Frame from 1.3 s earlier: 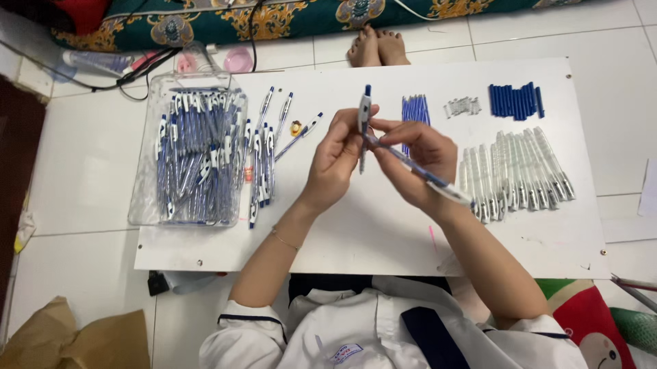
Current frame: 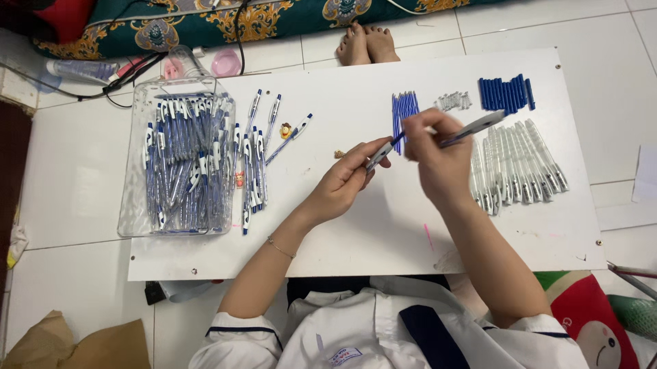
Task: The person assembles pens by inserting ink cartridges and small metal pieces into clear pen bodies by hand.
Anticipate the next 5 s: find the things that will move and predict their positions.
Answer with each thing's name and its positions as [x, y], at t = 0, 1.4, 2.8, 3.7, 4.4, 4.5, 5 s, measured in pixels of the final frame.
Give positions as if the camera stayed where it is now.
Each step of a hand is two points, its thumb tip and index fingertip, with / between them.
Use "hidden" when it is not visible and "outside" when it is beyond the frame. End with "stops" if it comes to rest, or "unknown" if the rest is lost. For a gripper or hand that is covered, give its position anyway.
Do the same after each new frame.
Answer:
blue and white click pen: [467, 130] [548, 60] [444, 100] [430, 115] [464, 73] [467, 73] [465, 102]
clear-bodied pen with white clip: [378, 156] [389, 186] [407, 104] [419, 127] [476, 92] [479, 93] [473, 112]
dark blue pen plunger: [397, 138] [538, 95] [527, 90] stops
thin blue ink cartridge: hidden hidden [378, 153] [383, 142] [371, 127] [373, 123] [386, 112]
left hand: [364, 167]/[389, 138] [386, 170]/[397, 161] [373, 158]/[386, 159] [377, 159]/[388, 159] [365, 147]/[358, 156] [370, 145]/[365, 151] [391, 133]/[387, 126]
right hand: [409, 120]/[407, 122] [532, 71]/[543, 88] [406, 92]/[401, 95] [392, 123]/[396, 125] [454, 95]/[474, 108] [458, 97]/[481, 107] [459, 130]/[469, 117]

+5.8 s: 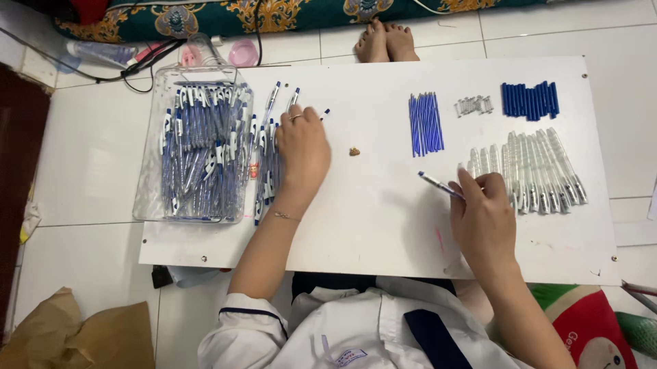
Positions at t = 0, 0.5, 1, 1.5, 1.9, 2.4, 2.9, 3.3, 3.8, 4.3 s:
blue and white click pen: [441, 186] [441, 145] [427, 178] [431, 182] [459, 150] [478, 145] [466, 142] [541, 114] [556, 64] [556, 61]
clear-bodied pen with white clip: [463, 190] [459, 205] stops
clear-bodied pen with white clip: [320, 117] [346, 118] [376, 146] [382, 148] [394, 156] [393, 159] [389, 158] [370, 179] [398, 144] [402, 125]
dark blue pen plunger: hidden [350, 86] [380, 110] [392, 114] [400, 130] [411, 151] [407, 150] [464, 120] hidden hidden
left hand: [313, 132]/[311, 118] [340, 121]/[346, 115] [373, 144]/[380, 138] [376, 147]/[384, 141] [389, 158]/[409, 150] [386, 161]/[408, 151] [385, 162]/[406, 147] [381, 152]/[392, 143] [372, 139]/[378, 141] [373, 142]/[377, 141]
right hand: [454, 185]/[462, 173] [402, 137]/[401, 121] [392, 157]/[389, 153] [405, 159]/[391, 160] [405, 142]/[405, 139] [418, 139]/[420, 139] [415, 137]/[417, 142] [483, 95]/[476, 88] [540, 84]/[545, 95] [542, 85]/[545, 93]

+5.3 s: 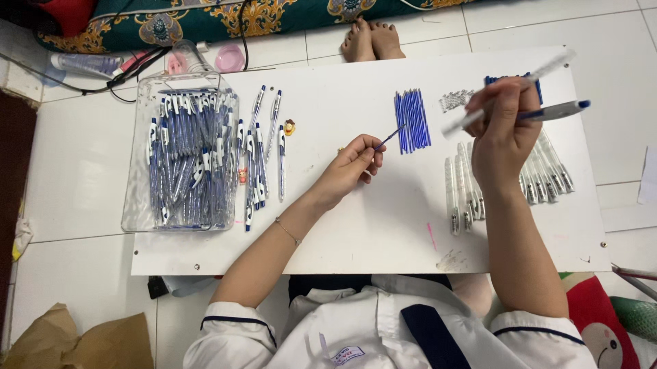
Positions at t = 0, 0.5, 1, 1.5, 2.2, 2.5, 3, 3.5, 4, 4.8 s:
blue and white click pen: [549, 112] [445, 127] [483, 67] [489, 86] [418, 205] [425, 187] [435, 169] [438, 142] [426, 167] [405, 189]
clear-bodied pen with white clip: [452, 195] [452, 195] [452, 195] [452, 195] [443, 182] [451, 171] [457, 166] hidden hidden hidden
clear-bodied pen with white clip: [508, 92] [424, 124] [491, 92] [493, 104] [464, 201] [468, 203] [463, 205] [457, 207] [457, 204] [455, 197]
clear-bodied pen with white clip: [281, 163] [281, 163] [281, 163] [281, 163] [283, 152] [284, 148] [285, 146] [332, 123] [359, 135] [369, 131]
dark blue pen plunger: hidden hidden hidden hidden hidden hidden hidden [344, 99] [368, 98] [381, 105]
thin blue ink cartridge: [390, 136] [393, 141] [379, 123] [394, 118] [397, 127] [397, 127] [397, 127] [397, 127] hidden hidden
left hand: [371, 149]/[384, 151] [379, 152]/[389, 150] [379, 143]/[377, 138] [396, 132]/[389, 132] [308, 170]/[294, 162] [298, 169]/[291, 159] [301, 168]/[292, 156] [324, 145]/[325, 117] [359, 143]/[364, 121] [366, 147]/[370, 128]
right hand: [517, 84]/[490, 90] [399, 127]/[402, 128] [466, 95]/[493, 105] [486, 111]/[491, 131] [439, 198]/[444, 182] [451, 189]/[451, 172] [455, 185]/[458, 168] [448, 151]/[449, 152] [380, 155]/[384, 145] [372, 158]/[370, 158]

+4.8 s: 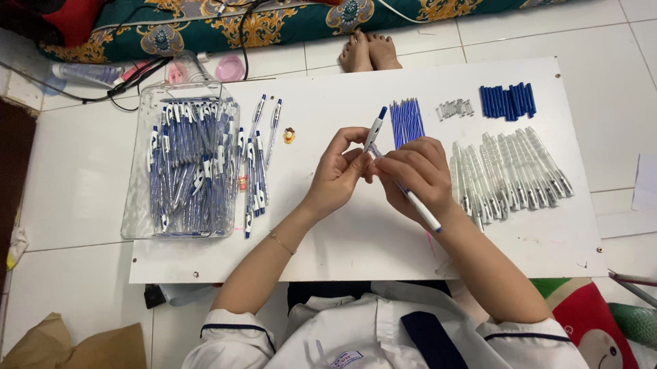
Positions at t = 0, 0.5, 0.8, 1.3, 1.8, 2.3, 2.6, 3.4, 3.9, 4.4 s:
blue and white click pen: [409, 195] [447, 144] [493, 119] [471, 80] [487, 73] [481, 81] [480, 80] [392, 136] [527, 112] [440, 132]
clear-bodied pen with white clip: [372, 138] [373, 159] [373, 157] [384, 127] [383, 120] [386, 122] [389, 122] [394, 122] [502, 95] [419, 118]
dark blue pen plunger: [383, 113] [393, 150] [424, 123] [464, 114] [488, 107] [475, 105] [484, 108] hidden hidden hidden
left hand: [369, 154]/[373, 136] [377, 160]/[391, 140] [373, 163]/[386, 149] [346, 135]/[350, 130] [348, 139]/[352, 134] [353, 142]/[355, 137] [353, 142]/[355, 137] [371, 152]/[384, 154] [383, 163]/[396, 166] [385, 165]/[397, 169]
right hand: [376, 164]/[374, 165] [396, 141]/[398, 141] [450, 106]/[437, 106] [462, 91]/[475, 104] [482, 83]/[498, 96] [484, 93]/[482, 101] [488, 91]/[487, 96] [379, 131]/[378, 129] [499, 91]/[471, 96] [400, 136]/[406, 141]

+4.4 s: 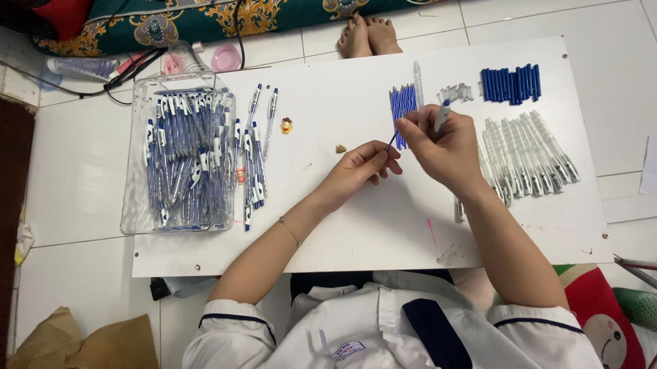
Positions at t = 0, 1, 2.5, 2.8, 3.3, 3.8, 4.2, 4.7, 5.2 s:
blue and white click pen: [441, 117] [477, 90] [422, 159] [426, 162] [410, 171] [417, 161] [453, 143] [554, 113] [518, 70]
clear-bodied pen with white clip: [420, 103] [480, 94] hidden hidden hidden hidden hidden hidden hidden
clear-bodied pen with white clip: [271, 116] [271, 116] [357, 149] [360, 151] [368, 141] [374, 159] [373, 160] [362, 153] [364, 184]
dark blue pen plunger: hidden hidden [354, 108] [362, 109] [376, 114] [385, 151] [406, 138] [507, 115] hidden
thin blue ink cartridge: [392, 139] [385, 117] stops
left hand: [386, 153]/[397, 156] [334, 122]/[327, 116] [354, 158]/[374, 147] [356, 161]/[379, 151] [356, 162]/[377, 159] [363, 160]/[385, 163] [363, 162]/[386, 146] [357, 157]/[378, 143] [358, 150]/[356, 145]
right hand: [400, 122]/[406, 127] [473, 108]/[476, 116] [386, 150]/[387, 148] [386, 150]/[388, 151] [386, 154]/[383, 164] [384, 145]/[374, 144] [436, 114]/[420, 125] [524, 70]/[522, 91] [503, 56]/[517, 67]

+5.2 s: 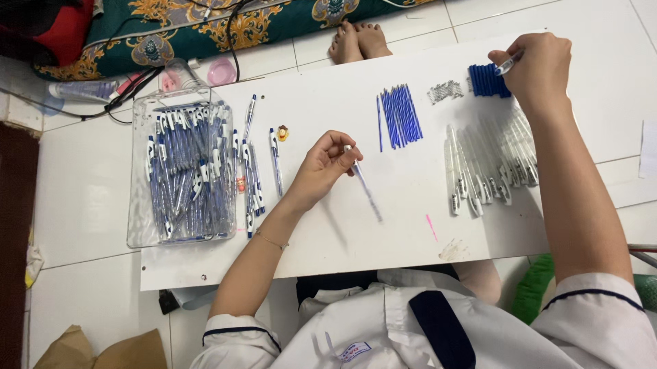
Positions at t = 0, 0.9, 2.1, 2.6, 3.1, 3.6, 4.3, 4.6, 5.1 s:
blue and white click pen: [508, 64] [381, 150] [466, 90] [452, 93] [479, 170] [469, 183] [409, 174] [404, 180] [466, 159]
clear-bodied pen with white clip: [363, 184] [363, 140] [446, 70] [443, 82] [459, 180] [449, 175] hidden hidden hidden
clear-bodied pen with white clip: [276, 162] [276, 162] [276, 162] [276, 162] [276, 162] [281, 139] [346, 136] [351, 137] [357, 146]
thin blue ink cartridge: hidden hidden [375, 133] [386, 111] [374, 117] stops
left hand: [355, 152]/[353, 147] [338, 141]/[348, 142] [363, 154]/[356, 165] [384, 136]/[375, 145] [315, 140]/[303, 142] [290, 158]/[280, 160] [348, 164]/[364, 147] [351, 165]/[365, 154] [351, 167]/[366, 157]
right hand: [492, 51]/[507, 61] [353, 151]/[347, 131] [437, 81]/[442, 86] [441, 95]/[445, 100] [475, 152]/[478, 139] [465, 159]/[469, 151] [367, 156]/[372, 153] [368, 160]/[368, 159] [434, 112]/[408, 135]

